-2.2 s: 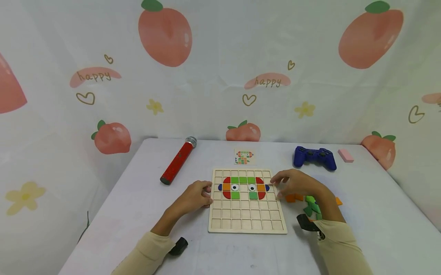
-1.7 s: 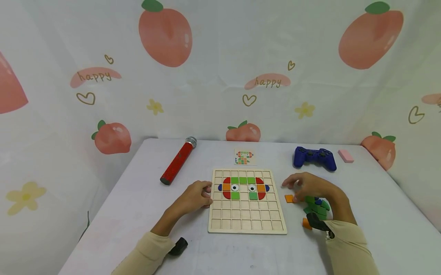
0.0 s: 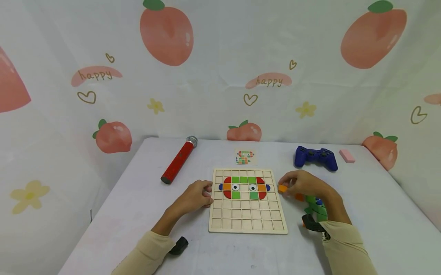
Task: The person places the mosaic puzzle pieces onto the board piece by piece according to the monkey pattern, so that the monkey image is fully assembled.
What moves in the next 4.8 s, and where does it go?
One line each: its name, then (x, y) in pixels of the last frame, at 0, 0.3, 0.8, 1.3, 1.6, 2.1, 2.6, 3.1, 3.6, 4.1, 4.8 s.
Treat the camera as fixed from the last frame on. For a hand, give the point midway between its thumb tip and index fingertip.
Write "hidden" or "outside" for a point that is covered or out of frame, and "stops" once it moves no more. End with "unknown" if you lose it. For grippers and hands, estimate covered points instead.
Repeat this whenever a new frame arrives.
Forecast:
orange square tile: (283, 189) (273, 189) (257, 193) (247, 196) (244, 198) (238, 202) stops
right hand: (280, 192) (271, 192) (255, 197) (245, 200) (240, 202) (235, 206) (234, 206) (234, 206) (242, 202) (272, 198) (297, 199)

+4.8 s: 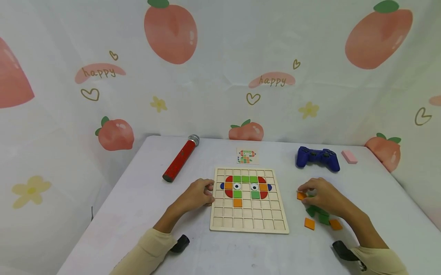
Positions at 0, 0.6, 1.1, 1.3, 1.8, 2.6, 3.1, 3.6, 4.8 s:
orange square tile: (301, 196) (298, 194) (280, 194) (271, 194) (255, 198) (247, 203) stops
right hand: (299, 199) (296, 198) (277, 197) (269, 196) (252, 201) (245, 206) (245, 205) (260, 195) (321, 195)

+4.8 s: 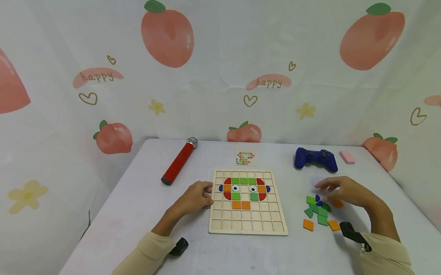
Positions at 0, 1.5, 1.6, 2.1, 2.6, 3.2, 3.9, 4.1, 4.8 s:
orange square tile: (337, 204) (337, 199) (335, 198) (319, 193) (297, 192) (272, 197) (254, 207) (250, 209) (246, 213)
right hand: (319, 195) (335, 200) (334, 199) (318, 196) (295, 196) (269, 199) (251, 211) (248, 213) (243, 216)

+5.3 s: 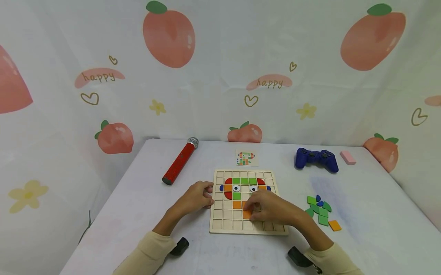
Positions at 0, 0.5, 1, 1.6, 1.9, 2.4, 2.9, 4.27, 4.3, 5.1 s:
orange square tile: hidden hidden hidden (309, 224) (310, 224) (303, 222) (283, 219) (248, 223) stops
right hand: (245, 217) (260, 215) (287, 221) (306, 228) (307, 229) (301, 227) (280, 224) (245, 228) (244, 228) (252, 221)

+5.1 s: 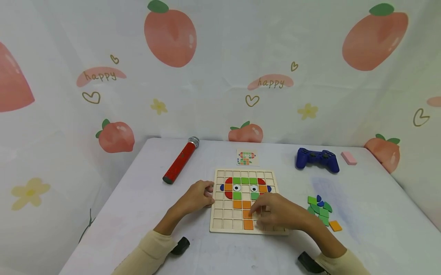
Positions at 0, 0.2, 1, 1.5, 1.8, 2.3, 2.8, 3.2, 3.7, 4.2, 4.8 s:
green square tile: (324, 213) (324, 213) (324, 213) (324, 213) (324, 211) (324, 210) (324, 209) (324, 209) (302, 207) (273, 209) (252, 215)
right hand: (252, 221) (262, 211) (302, 199) (319, 208) (322, 210) (325, 210) (326, 211) (323, 211) (300, 211) (270, 214) (248, 219)

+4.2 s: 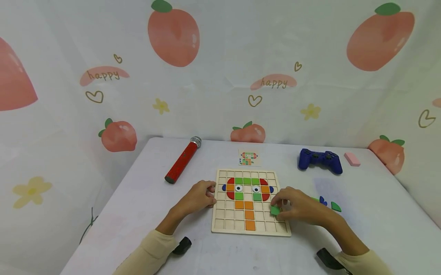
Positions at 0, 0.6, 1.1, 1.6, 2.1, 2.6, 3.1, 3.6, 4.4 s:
green square tile: (275, 210) (254, 215) (242, 221) (239, 224) stops
right hand: (272, 215) (250, 219) (238, 226) (236, 228) (242, 224) (276, 213) (310, 217) (323, 220) (323, 223)

